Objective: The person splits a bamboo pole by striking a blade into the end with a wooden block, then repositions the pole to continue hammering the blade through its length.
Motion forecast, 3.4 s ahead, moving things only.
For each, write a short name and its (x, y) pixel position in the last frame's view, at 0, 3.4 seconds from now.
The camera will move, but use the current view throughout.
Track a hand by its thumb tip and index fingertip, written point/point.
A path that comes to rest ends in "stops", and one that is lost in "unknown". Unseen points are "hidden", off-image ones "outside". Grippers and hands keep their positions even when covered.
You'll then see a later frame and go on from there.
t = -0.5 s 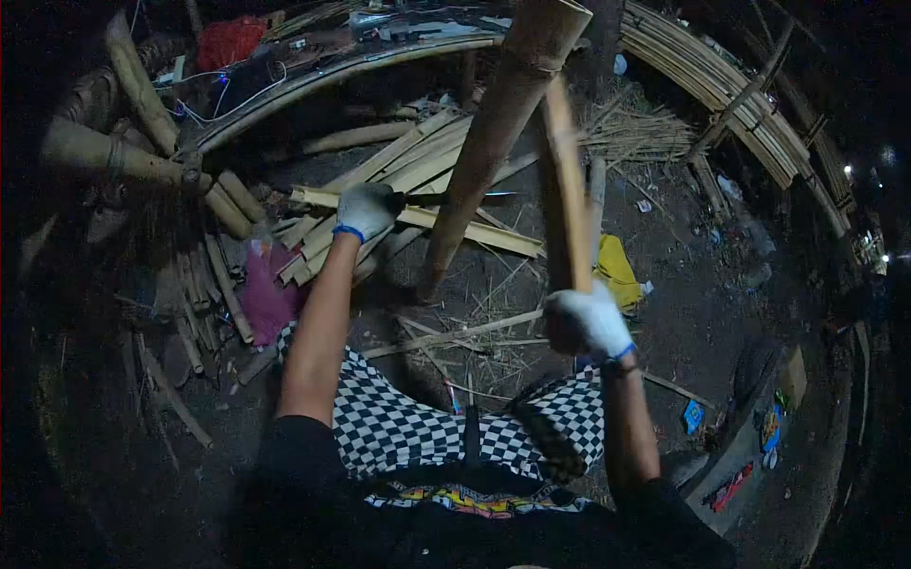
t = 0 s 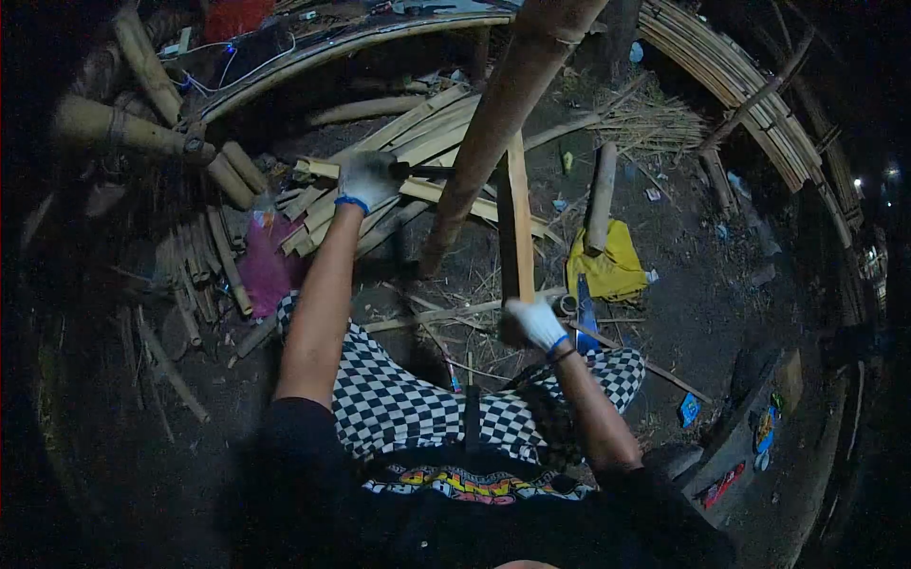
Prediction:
thick bamboo pole: (490, 131) (435, 134)
wooden block: (514, 230) (503, 176)
dark-bladed knife: (430, 172) (402, 171)
left hand: (405, 174)/(389, 172) (370, 173)/(355, 173)
right hand: (515, 293)/(527, 289) (479, 272)/(490, 272)

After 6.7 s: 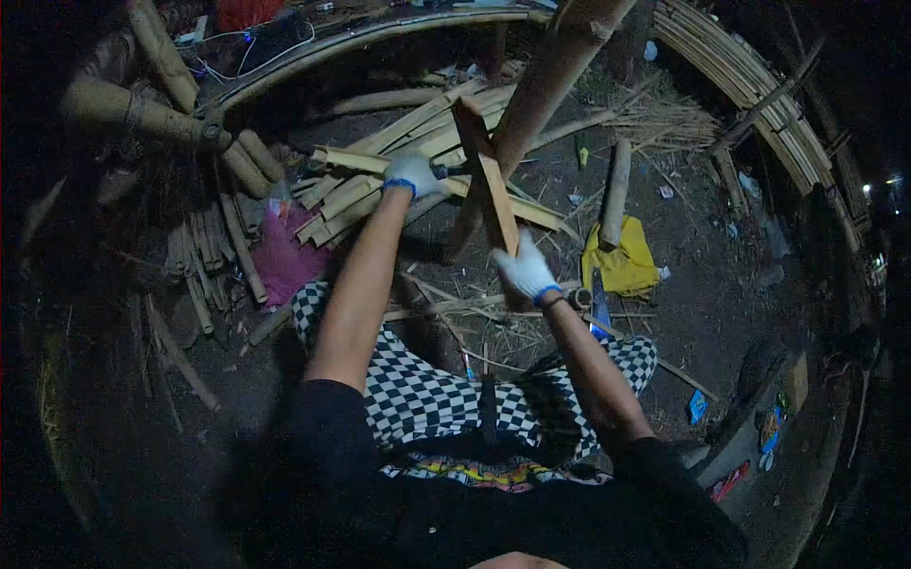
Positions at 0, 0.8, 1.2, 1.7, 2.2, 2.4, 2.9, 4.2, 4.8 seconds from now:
thick bamboo pole: (524, 114) (528, 107) (513, 119) (491, 121) (480, 112) (456, 102) (432, 115) (454, 118) (476, 124)
wooden block: (487, 185) (479, 193) (806, 203) (781, 242) (568, 142) (515, 189) (608, 128) (709, 137) (508, 220)
dark-bladed knife: (455, 171) (446, 183) (462, 174) (446, 179) (438, 186) (428, 186) (415, 192) (424, 187) (415, 209)
left hand: (447, 192)/(422, 176) (439, 193)/(429, 181) (453, 191)/(433, 175) (442, 193)/(422, 179) (425, 188)/(412, 182) (403, 194)/(398, 188) (392, 203)/(383, 200) (405, 187)/(391, 189) (389, 216)/(386, 209)
right hand: (503, 241)/(527, 225) (495, 262)/(513, 241) (841, 252)/(857, 199) (833, 277)/(817, 210) (555, 221)/(574, 200) (522, 240)/(537, 217) (546, 214)/(567, 188) (612, 178)/(634, 159) (502, 273)/(515, 262)

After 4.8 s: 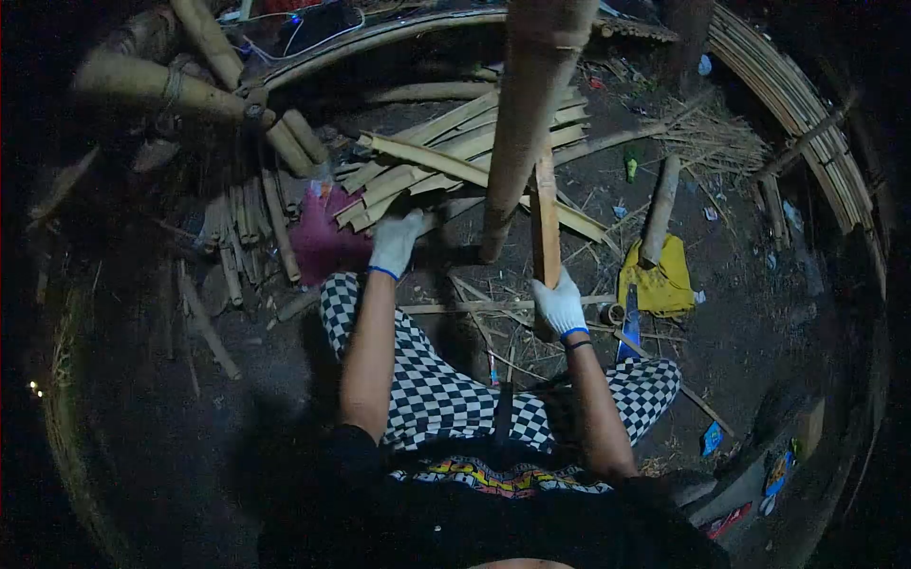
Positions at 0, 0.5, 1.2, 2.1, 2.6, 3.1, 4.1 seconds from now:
thick bamboo pole: (521, 125) (579, 139) (596, 135) (508, 122) (521, 120) (521, 124) (512, 123)
wooden block: (545, 228) (556, 228) (570, 223) (712, 152) (578, 197) (570, 186) (673, 169)
dark-bladed knife: (453, 206) (454, 215) (478, 214) (472, 177) stops
left hand: (426, 211)/(424, 203) (442, 230)/(434, 220) (467, 231)/(450, 218) (450, 181)/(436, 174) (456, 169)/(449, 146) (453, 171)/(441, 161) (446, 172)/(440, 160)
right hand: (534, 281)/(548, 270) (540, 284)/(553, 278) (550, 272)/(560, 268) (663, 204)/(684, 180) (577, 264)/(582, 268) (564, 253)/(571, 257) (630, 229)/(634, 236)

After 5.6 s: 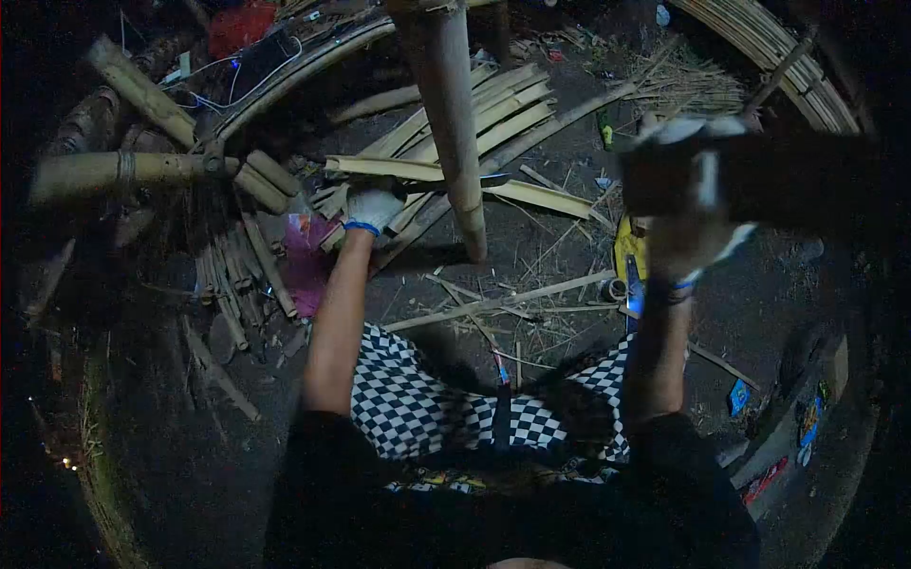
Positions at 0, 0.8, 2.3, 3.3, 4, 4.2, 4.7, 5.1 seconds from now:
thick bamboo pole: (451, 121) (470, 118) (497, 113) (505, 97) (483, 185) (490, 118) (470, 133) (475, 115)
wooden block: (747, 178) (602, 162) (644, 64) (466, 184) (483, 92) (569, 86) (516, 129) (722, 164)
dark-bladed knife: (431, 185) (439, 183) (454, 173) (448, 191) (453, 194) (449, 195) (445, 201) (444, 200)
left hand: (400, 187)/(392, 177) (411, 184)/(400, 180) (426, 175)/(420, 173) (452, 203)/(421, 198) (451, 200)/(433, 187) (456, 199)/(427, 186) (444, 212)/(427, 198) (431, 218)/(421, 205)
right hand: (670, 205)/(661, 162) (540, 246)/(553, 246) (546, 159)/(599, 92) (488, 251)/(511, 228) (483, 200)/(523, 150) (484, 202)/(549, 132) (535, 273)/(566, 221) (594, 209)/(628, 190)

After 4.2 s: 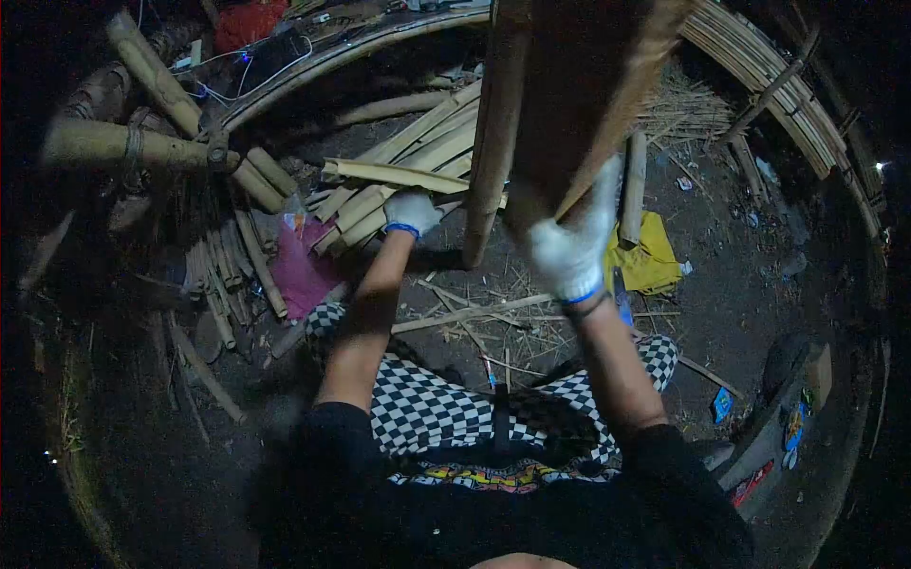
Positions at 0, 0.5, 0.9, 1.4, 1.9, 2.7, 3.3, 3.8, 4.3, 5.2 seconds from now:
thick bamboo pole: (495, 128) (475, 141) (480, 124) (487, 129) (492, 131) (488, 133) (493, 116) (474, 128) (490, 134) (477, 131)
wooden block: (587, 100) (531, 135) (706, 176) (736, 137) (613, 123) (693, 107) (561, 204) (580, 159) (662, 110) (451, 225)
dark-bladed knife: (453, 198) (448, 203) (447, 203) (450, 201) (453, 202) (453, 192) (453, 198) (437, 196) (441, 201) (426, 225)
left hand: (460, 202)/(431, 189) (448, 213)/(431, 201) (434, 219)/(424, 207) (437, 210)/(422, 205) (431, 204)/(422, 196) (437, 194)/(425, 189) (440, 208)/(424, 195) (423, 210)/(413, 203) (437, 212)/(415, 204) (422, 241)/(410, 229)
right hand: (511, 189)/(566, 135) (543, 262)/(570, 218) (589, 215)/(620, 199) (686, 159)/(731, 139) (597, 176)/(625, 152) (648, 144)/(684, 116) (544, 287)/(562, 276) (539, 292)/(572, 249) (539, 240)/(595, 176) (480, 287)/(494, 262)

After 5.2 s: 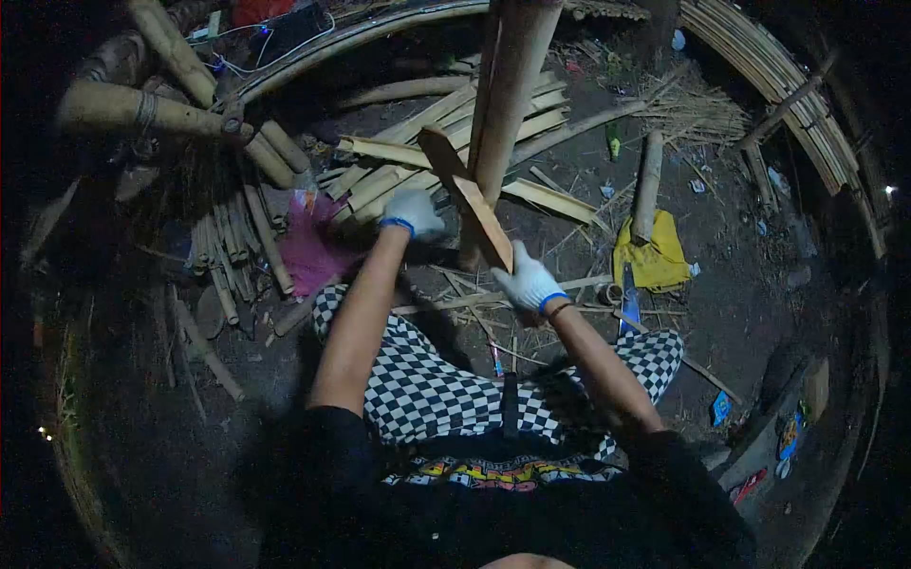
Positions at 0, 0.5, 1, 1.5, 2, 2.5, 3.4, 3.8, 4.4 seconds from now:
thick bamboo pole: (503, 114) (488, 114) (484, 120) (486, 117) (488, 128) (499, 118) (528, 86) (504, 115) (499, 109)
wooden block: (471, 206) (753, 174) (594, 119) (532, 219) (527, 220) (670, 108) (489, 128) (470, 188) (484, 226)
dark-bladed knife: (444, 205) (449, 193) (450, 200) (451, 205) (453, 199) (460, 192) (459, 198) (451, 214) (452, 212)
left hand: (440, 220)/(427, 208) (442, 218)/(419, 216) (442, 214)/(418, 214) (443, 209)/(429, 189) (444, 216)/(422, 207) (452, 204)/(429, 194) (452, 213)/(430, 200) (450, 226)/(433, 209) (446, 221)/(434, 218)
right hand: (497, 271)/(512, 247) (696, 189)/(725, 172) (597, 194)/(623, 166) (539, 257)/(554, 237) (531, 265)/(551, 245) (592, 216)/(643, 168) (498, 243)/(518, 208) (495, 252)/(510, 238) (514, 292)/(527, 270)

